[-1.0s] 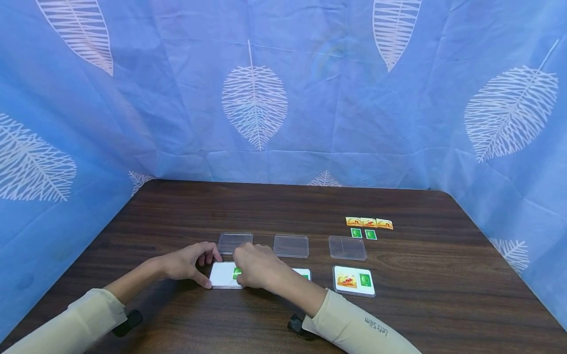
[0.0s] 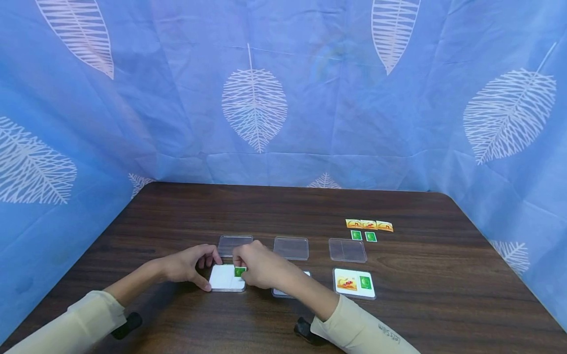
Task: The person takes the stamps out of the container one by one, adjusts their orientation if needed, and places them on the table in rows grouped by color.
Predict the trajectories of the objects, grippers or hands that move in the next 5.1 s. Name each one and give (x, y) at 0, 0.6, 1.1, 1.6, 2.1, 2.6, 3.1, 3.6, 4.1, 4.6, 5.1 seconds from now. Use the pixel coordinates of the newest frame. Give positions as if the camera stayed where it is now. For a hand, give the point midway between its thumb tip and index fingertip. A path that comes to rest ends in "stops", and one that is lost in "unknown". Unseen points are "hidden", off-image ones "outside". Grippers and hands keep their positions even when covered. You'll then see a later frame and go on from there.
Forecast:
green stamp: (240, 271) (251, 269) (265, 256) (276, 249) (289, 248) (294, 247) (295, 246) (296, 244) (302, 242) (309, 241) (312, 239)
right hand: (248, 273) (258, 271) (273, 256) (285, 250) (299, 245) (304, 244) (305, 245) (306, 243) (312, 241) (318, 242) (321, 239)

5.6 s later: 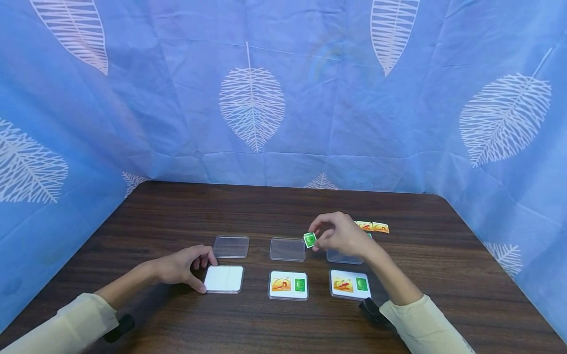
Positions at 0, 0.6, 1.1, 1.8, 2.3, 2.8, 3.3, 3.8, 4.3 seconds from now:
green stamp: (310, 239) (316, 238) (325, 236) (334, 232) (338, 231) (343, 229) (347, 228) (358, 228) (365, 228)
right hand: (320, 239) (326, 237) (335, 233) (344, 230) (348, 229) (352, 228) (356, 227) (367, 226) (374, 227)

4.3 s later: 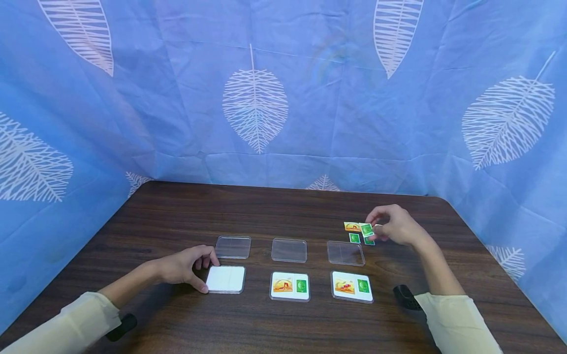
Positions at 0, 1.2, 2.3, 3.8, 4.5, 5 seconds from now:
green stamp: (367, 229) (382, 233) (384, 238) stops
right hand: (376, 228) (392, 234) (395, 237) (392, 235) (390, 233) (387, 233)

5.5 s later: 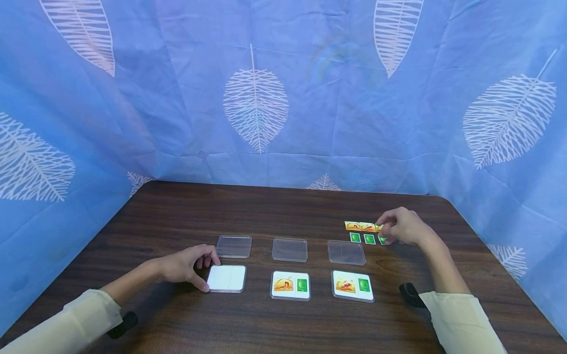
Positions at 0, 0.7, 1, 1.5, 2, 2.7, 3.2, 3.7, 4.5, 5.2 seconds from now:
left hand: (222, 278) (221, 278) (222, 278) (230, 270) (271, 279) (289, 285) (287, 287) stops
right hand: (385, 231) (364, 235) (362, 237) (357, 236) (349, 239) (327, 251) (311, 263) (301, 273) (296, 281) (296, 282)

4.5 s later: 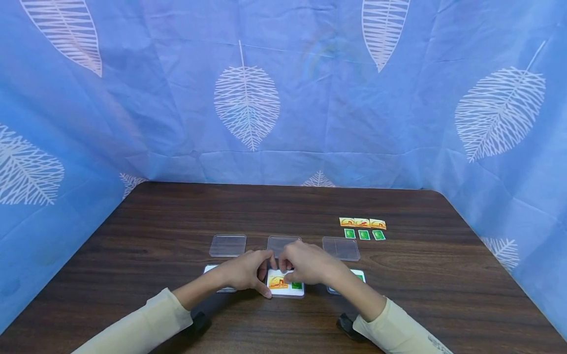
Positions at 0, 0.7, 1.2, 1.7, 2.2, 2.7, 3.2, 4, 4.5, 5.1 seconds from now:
yellow-orange stamp: (278, 282) (278, 282) (278, 284) (278, 284) (283, 277) (283, 275) (285, 270) (289, 263) (291, 259) (294, 257)
right hand: (290, 278) (290, 279) (291, 278) (291, 276) (292, 270) (294, 268) (295, 269) (302, 259) (301, 257) (306, 253)

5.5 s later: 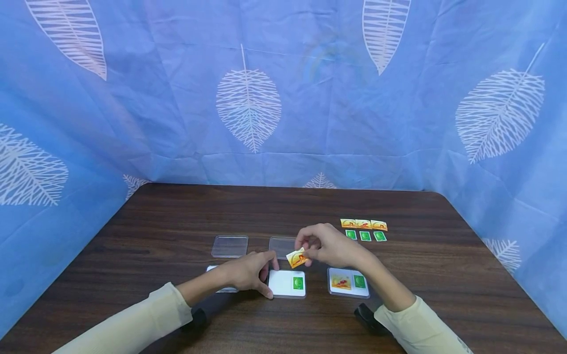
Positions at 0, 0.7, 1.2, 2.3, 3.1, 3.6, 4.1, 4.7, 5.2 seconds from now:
yellow-orange stamp: (297, 258) (306, 254) (311, 252) (321, 247) (332, 237) (336, 236) (343, 232) (355, 227) (361, 226)
right hand: (308, 252) (319, 250) (324, 249) (335, 245) (343, 238) (346, 235) (353, 231) (365, 226) (371, 225)

